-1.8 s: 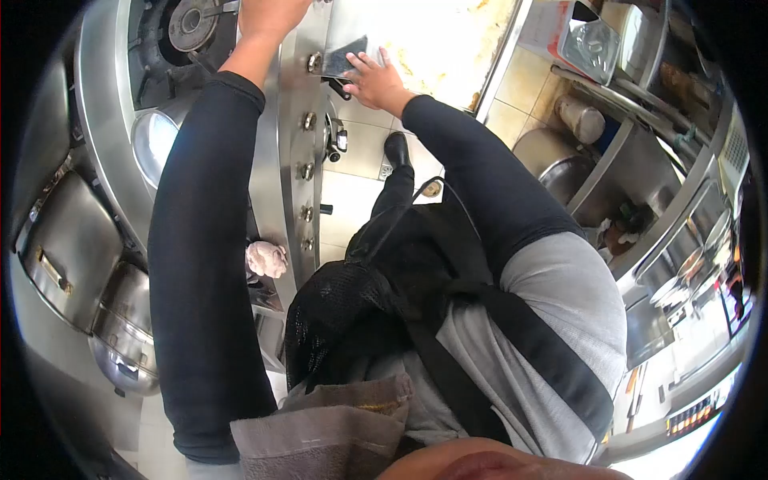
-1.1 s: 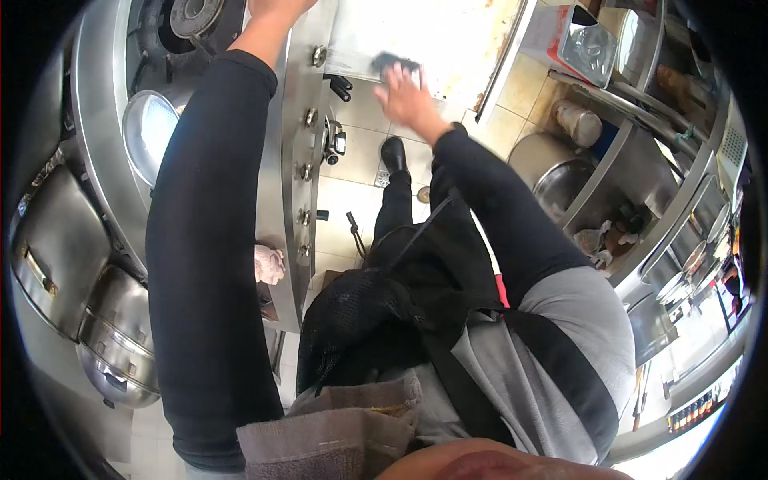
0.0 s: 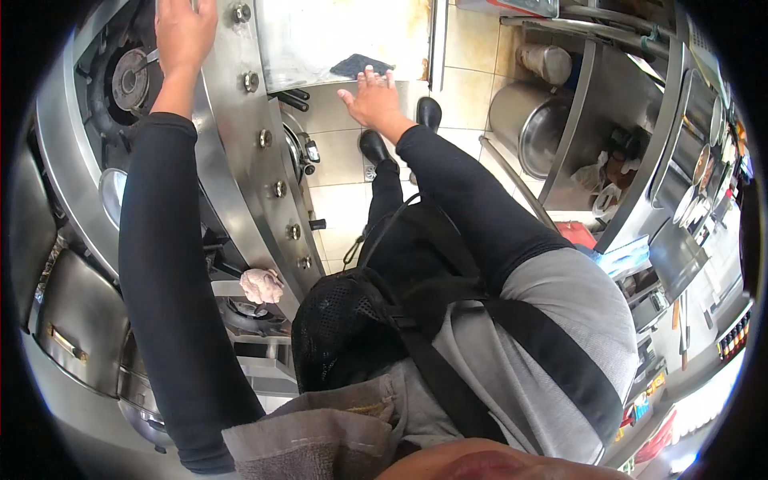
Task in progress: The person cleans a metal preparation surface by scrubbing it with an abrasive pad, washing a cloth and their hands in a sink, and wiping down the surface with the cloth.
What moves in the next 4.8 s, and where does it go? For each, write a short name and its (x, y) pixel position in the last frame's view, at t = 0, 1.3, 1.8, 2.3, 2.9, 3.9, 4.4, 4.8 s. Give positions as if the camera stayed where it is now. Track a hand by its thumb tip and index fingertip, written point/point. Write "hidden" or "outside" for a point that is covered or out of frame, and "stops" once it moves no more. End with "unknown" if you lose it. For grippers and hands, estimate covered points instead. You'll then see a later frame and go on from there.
dark green scouring pad: (361, 67) (374, 48) (388, 67) (401, 63) (406, 3) (373, 59) (403, 61) (413, 35)
right hand: (343, 91)/(363, 72) (348, 73)/(370, 46) (363, 101)/(388, 73) (371, 94)/(402, 69) (366, 27)/(405, 6) (362, 89)/(384, 71) (384, 92)/(413, 75) (379, 66)/(418, 51)

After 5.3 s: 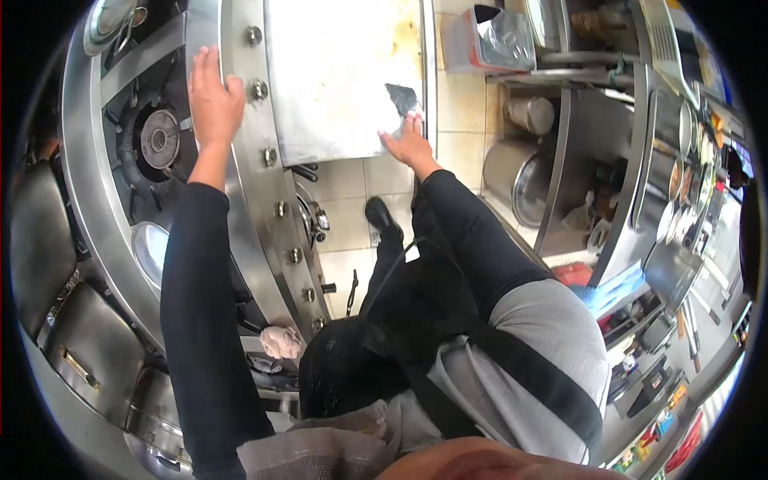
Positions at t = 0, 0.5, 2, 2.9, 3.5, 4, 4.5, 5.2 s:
dark green scouring pad: (402, 100) (372, 56) (366, 69) (372, 104) (376, 92) (362, 82) (396, 72) (453, 81)
right hand: (380, 135)/(414, 114) (362, 89)/(395, 61) (364, 90)/(366, 66) (379, 115)/(374, 104) (385, 92)/(390, 79) (364, 82)/(371, 75) (401, 71)/(400, 69) (452, 78)/(459, 73)

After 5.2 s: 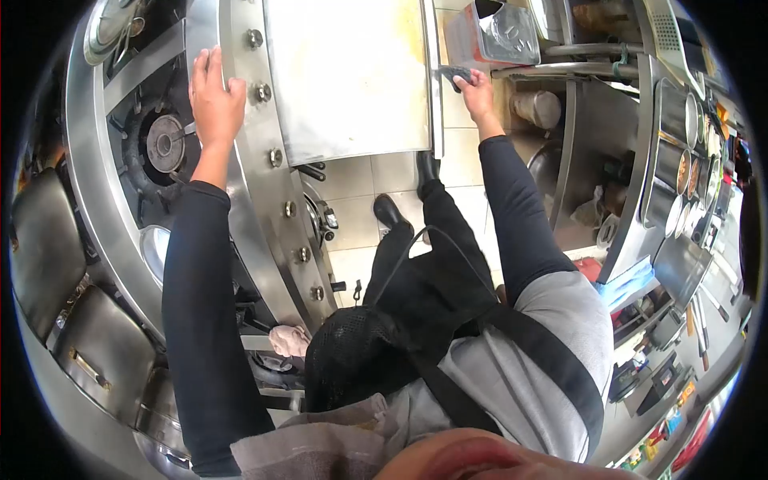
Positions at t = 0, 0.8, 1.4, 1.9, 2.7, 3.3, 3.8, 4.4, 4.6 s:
dark green scouring pad: (456, 77) outside outside outside (424, 23) (430, 111) (437, 150) (542, 171) (548, 206)
left hand: (231, 80)/(219, 49) (233, 65)/(216, 27) (229, 67)/(209, 29) (225, 71)/(208, 32) (238, 66)/(217, 37) (236, 65)/(212, 40) (231, 70)/(209, 43) (344, 341)/(316, 334) (331, 360)/(305, 357)
right hand: (456, 74)/(462, 68) outside/(437, 4) outside outside (425, 15)/(436, 17) (430, 115)/(443, 120) (438, 151)/(448, 152) (550, 181)/(545, 166) (556, 210)/(547, 206)

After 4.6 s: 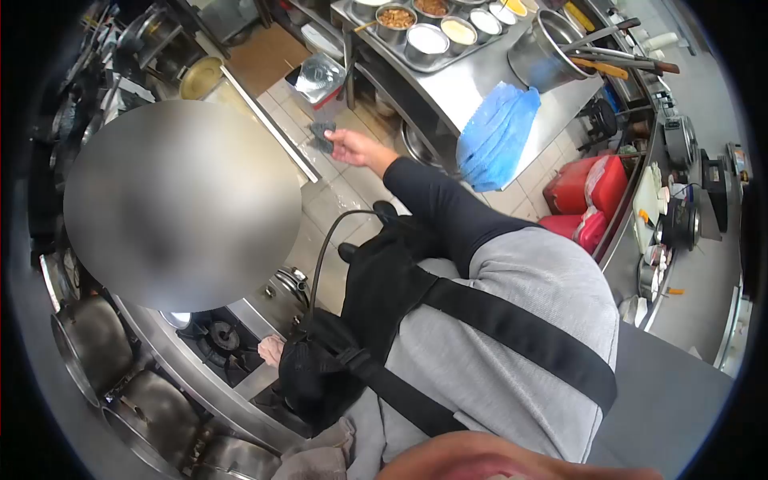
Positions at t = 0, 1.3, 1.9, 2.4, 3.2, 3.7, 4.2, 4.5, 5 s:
dark green scouring pad: (320, 137) (314, 337) (297, 448) outside hidden hidden outside hidden hidden
left hand: (291, 339)/(272, 344) outside outside outside outside outside outside outside outside
right hand: (325, 134)/(323, 138) (313, 338)/(305, 332) (291, 455)/(284, 450) outside outside outside outside outside outside

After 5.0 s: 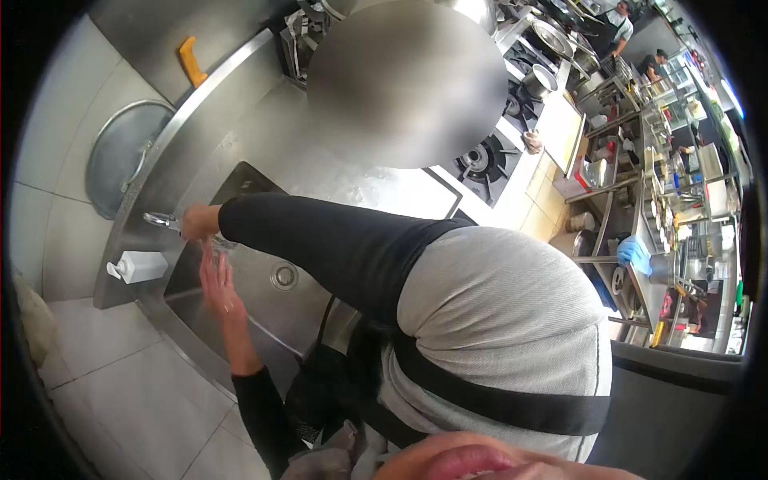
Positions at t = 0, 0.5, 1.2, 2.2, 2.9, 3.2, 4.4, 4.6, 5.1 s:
dark green scouring pad: hidden hidden (218, 245) (299, 246) (262, 279) hidden hidden hidden hidden
left hand: (201, 269)/(204, 252) (181, 227)/(200, 214) (230, 258)/(214, 239) (209, 225)/(200, 221) (272, 274)/(262, 261) (260, 317)/(247, 312) (501, 158)/(494, 154) (500, 152)/(493, 150) (475, 122)/(469, 121)
right hand: (195, 238)/(196, 233) (199, 255)/(208, 245) (235, 239)/(208, 232) (288, 248)/(292, 238) (283, 243)/(281, 238) (367, 234)/(342, 205) (557, 319)/(554, 323) (586, 304)/(585, 308) (593, 250)/(592, 250)

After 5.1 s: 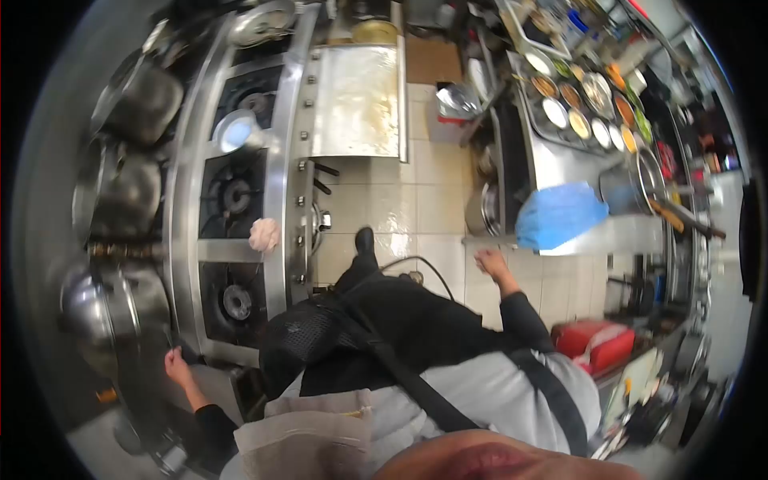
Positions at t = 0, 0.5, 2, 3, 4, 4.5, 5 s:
pale pink cloth: (264, 234) hidden (333, 136) (328, 117) (360, 62) (374, 54) (376, 55)
left hand: (176, 349)/(175, 350) (287, 110)/(285, 107) (301, 85)/(292, 77) stops
right hand: (474, 255)/(475, 253) (422, 138)/(423, 136) (326, 117)/(333, 115) (331, 100)/(324, 97) (364, 51)/(373, 44) (379, 49)/(392, 45) (390, 44)/(391, 44)

